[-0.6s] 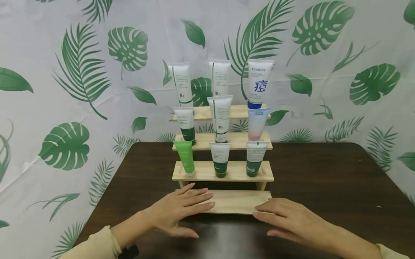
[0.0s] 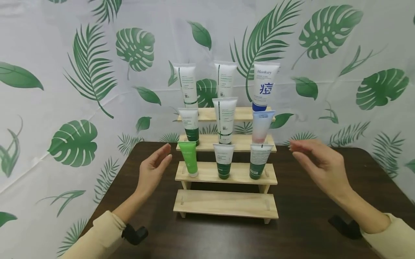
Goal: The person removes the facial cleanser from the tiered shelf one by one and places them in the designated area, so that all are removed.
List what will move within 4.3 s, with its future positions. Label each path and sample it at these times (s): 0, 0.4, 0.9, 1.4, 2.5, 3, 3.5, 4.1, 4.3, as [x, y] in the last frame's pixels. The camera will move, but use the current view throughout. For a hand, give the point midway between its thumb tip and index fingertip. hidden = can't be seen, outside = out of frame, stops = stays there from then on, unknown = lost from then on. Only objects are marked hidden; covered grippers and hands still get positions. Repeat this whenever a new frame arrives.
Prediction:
white tube with blue band and lettering: [263, 87] [263, 87] [263, 87] [264, 88] [292, 84] [322, 122] [302, 161] [298, 176] [299, 178]
left hand: [172, 151] [179, 141] [182, 140] stops
right hand: [293, 147] [297, 105] [279, 90] [270, 90] [292, 89] [322, 124] [305, 159] [302, 175] [303, 177]

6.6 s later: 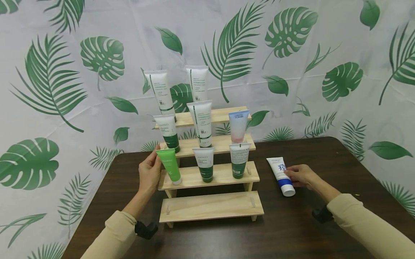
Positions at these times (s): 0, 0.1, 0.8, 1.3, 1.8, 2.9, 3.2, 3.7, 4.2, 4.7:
tall white tube with green cap: [198, 89] [198, 89] [198, 89] [198, 89] [198, 89] [198, 89] [199, 90] [199, 91] [200, 91] [208, 85]
right hand: [288, 171] [288, 171] [288, 171] [289, 167] [288, 124] [212, 75] [207, 77] [204, 79] [205, 80] [215, 73]

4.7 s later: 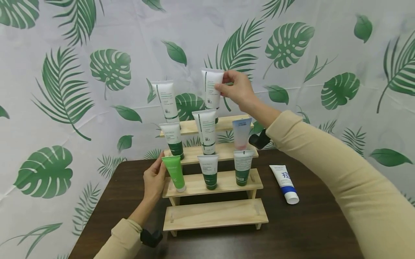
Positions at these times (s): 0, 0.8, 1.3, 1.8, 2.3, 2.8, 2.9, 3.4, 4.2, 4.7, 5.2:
tall white tube with green cap: [212, 94] [283, 94] [308, 131] [307, 168] [305, 176] [303, 179] [303, 179] [303, 179] [305, 180] stops
right hand: [219, 82] [290, 80] [315, 119] [311, 152] [306, 161] [304, 165] [304, 165] [305, 166] [306, 167] [310, 168] [307, 136]

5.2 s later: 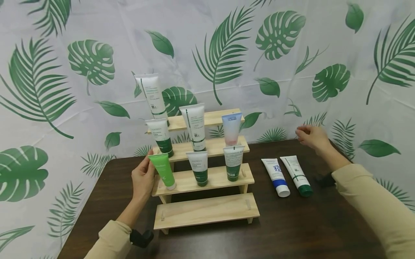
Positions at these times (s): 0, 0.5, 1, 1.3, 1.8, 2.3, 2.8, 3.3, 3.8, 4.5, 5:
tall white tube with green cap: [154, 98] [154, 98] [154, 98] [154, 98] [154, 98] [154, 98] [154, 97] [154, 97] [157, 98] [186, 85] [221, 81]
right hand: [298, 130] [276, 91] [237, 73] [212, 70] [177, 79] [163, 84] [158, 85] [156, 86] [159, 87] [190, 71] [229, 66]

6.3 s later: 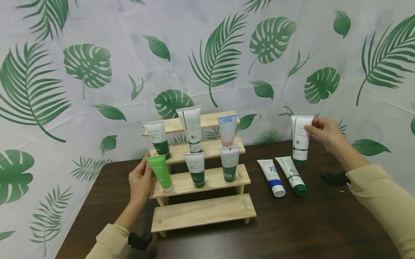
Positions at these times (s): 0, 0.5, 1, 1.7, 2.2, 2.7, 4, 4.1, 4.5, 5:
tall white tube with green cap: [301, 140] [312, 158] [309, 161] [307, 163] [307, 163] [309, 164] [306, 158] stops
right hand: [307, 124] [315, 145] unknown

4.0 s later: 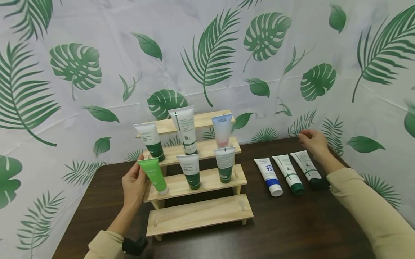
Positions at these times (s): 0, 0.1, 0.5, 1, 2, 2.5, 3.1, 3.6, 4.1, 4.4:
pastel blue and pink tube: [222, 131] [222, 131] [222, 131] [222, 131] [222, 131] [223, 131] [238, 129] [271, 129] [297, 138] [311, 143]
right hand: [301, 133] [297, 129] [271, 118] [244, 114] [228, 123] [228, 124] [244, 121] [278, 119] [303, 127] [317, 131]

